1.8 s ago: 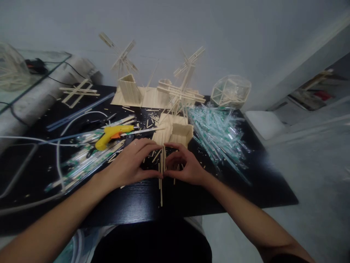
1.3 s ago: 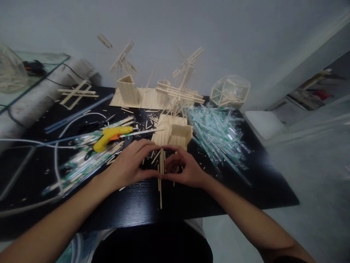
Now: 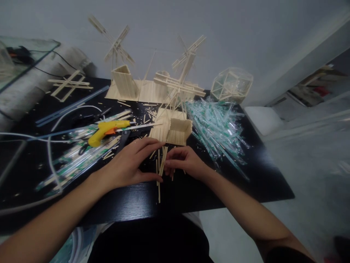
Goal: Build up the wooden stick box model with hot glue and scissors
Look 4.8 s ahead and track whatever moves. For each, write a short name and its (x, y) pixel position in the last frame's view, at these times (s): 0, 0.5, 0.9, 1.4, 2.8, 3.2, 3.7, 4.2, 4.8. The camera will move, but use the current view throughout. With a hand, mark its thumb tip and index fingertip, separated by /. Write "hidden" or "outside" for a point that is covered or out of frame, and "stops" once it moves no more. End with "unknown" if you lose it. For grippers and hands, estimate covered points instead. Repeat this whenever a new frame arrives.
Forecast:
small bundle of short wooden sticks: (163, 161) (163, 161) (162, 160) (162, 160) (164, 162) (162, 166) (161, 166) (156, 156) (157, 156)
left hand: (160, 177)/(166, 145) (159, 175)/(167, 146) (160, 171)/(168, 145) (160, 172)/(167, 144) (160, 167)/(160, 142) (160, 154)/(159, 159) (161, 156)/(158, 159) (153, 143)/(149, 149) (152, 143)/(149, 150)
right hand: (164, 164)/(165, 163) (163, 163)/(165, 164) (163, 162)/(164, 162) (163, 161)/(165, 161) (166, 164)/(162, 162) (162, 169)/(158, 169) (161, 170)/(159, 170) (158, 172)/(156, 173) (159, 168)/(158, 173)

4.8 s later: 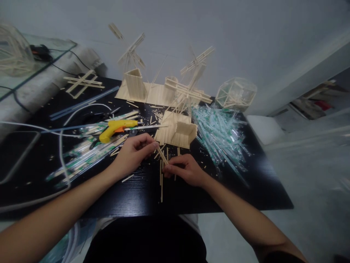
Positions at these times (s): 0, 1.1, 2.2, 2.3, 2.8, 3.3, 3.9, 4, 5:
left hand: (160, 143)/(155, 149) (155, 139)/(151, 141) (156, 141)/(154, 142) (156, 141)/(154, 142) (156, 138)/(158, 139) (154, 135)/(155, 146) (160, 142)/(155, 149) (159, 141)/(154, 149) (154, 139)/(151, 145)
right hand: (164, 167)/(162, 173) (165, 163)/(164, 168) (166, 162)/(164, 167) (166, 162)/(164, 167) (166, 161)/(164, 166) (166, 161)/(164, 165) (164, 165)/(164, 171) (164, 165)/(164, 171) (165, 164)/(161, 164)

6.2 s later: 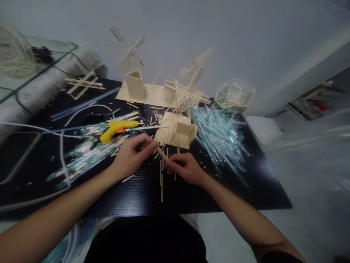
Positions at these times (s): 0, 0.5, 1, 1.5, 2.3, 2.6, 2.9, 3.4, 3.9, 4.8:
small bundle of short wooden sticks: (163, 154) (163, 153) (163, 150) (164, 151) (156, 145) (157, 147) (158, 148) (158, 149) (159, 150) (164, 154)
left hand: (159, 144)/(155, 150) (157, 142)/(153, 148) (155, 141)/(153, 146) (156, 141)/(153, 147) (148, 134)/(146, 141) (149, 135)/(146, 142) (150, 136)/(147, 143) (151, 137)/(148, 144) (153, 137)/(149, 144) (160, 145)/(157, 151)
right hand: (165, 163)/(164, 169) (166, 161)/(165, 169) (168, 157)/(165, 164) (171, 157)/(168, 166) (167, 160)/(164, 157) (166, 166)/(171, 165) (173, 155)/(188, 162) (175, 147)/(178, 154) (173, 151)/(170, 149) (165, 161)/(166, 166)

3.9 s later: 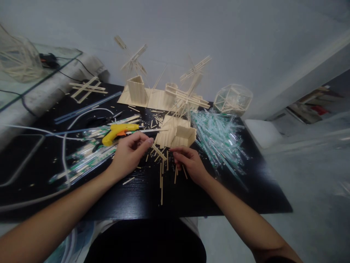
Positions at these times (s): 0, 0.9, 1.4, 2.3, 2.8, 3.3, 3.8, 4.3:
left hand: (153, 140)/(149, 147) (160, 148)/(157, 153) (165, 156)/(163, 160) (167, 159)/(164, 161) stops
right hand: (173, 154)/(169, 151) (165, 163)/(166, 168) stops

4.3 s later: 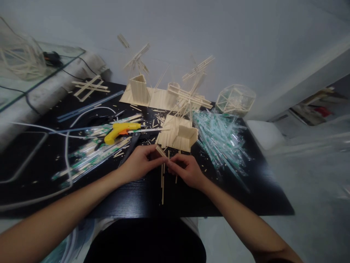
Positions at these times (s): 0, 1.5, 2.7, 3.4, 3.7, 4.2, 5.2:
small bundle of short wooden sticks: (162, 153) (164, 155) (165, 159) stops
left hand: (168, 159)/(164, 162) (162, 146)/(158, 153) (166, 155)/(162, 160) (165, 151)/(161, 159) (164, 152)/(161, 159) stops

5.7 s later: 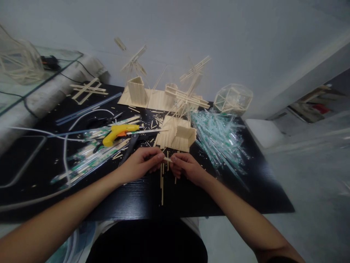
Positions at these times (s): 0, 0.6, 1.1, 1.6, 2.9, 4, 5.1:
small bundle of short wooden sticks: (167, 159) (167, 157) (168, 161) (173, 158) (176, 159) (168, 159) (163, 161)
left hand: (165, 155)/(161, 166) (164, 152)/(164, 163) (163, 152)/(159, 163) (152, 141)/(149, 145) (162, 155)/(157, 162) (165, 173)/(171, 146) (160, 165)/(162, 145)
right hand: (171, 157)/(172, 168) (171, 156)/(170, 166) (168, 162)/(165, 166) (172, 156)/(168, 160) (175, 152)/(171, 155) (166, 164)/(169, 160) (166, 168)/(163, 156)

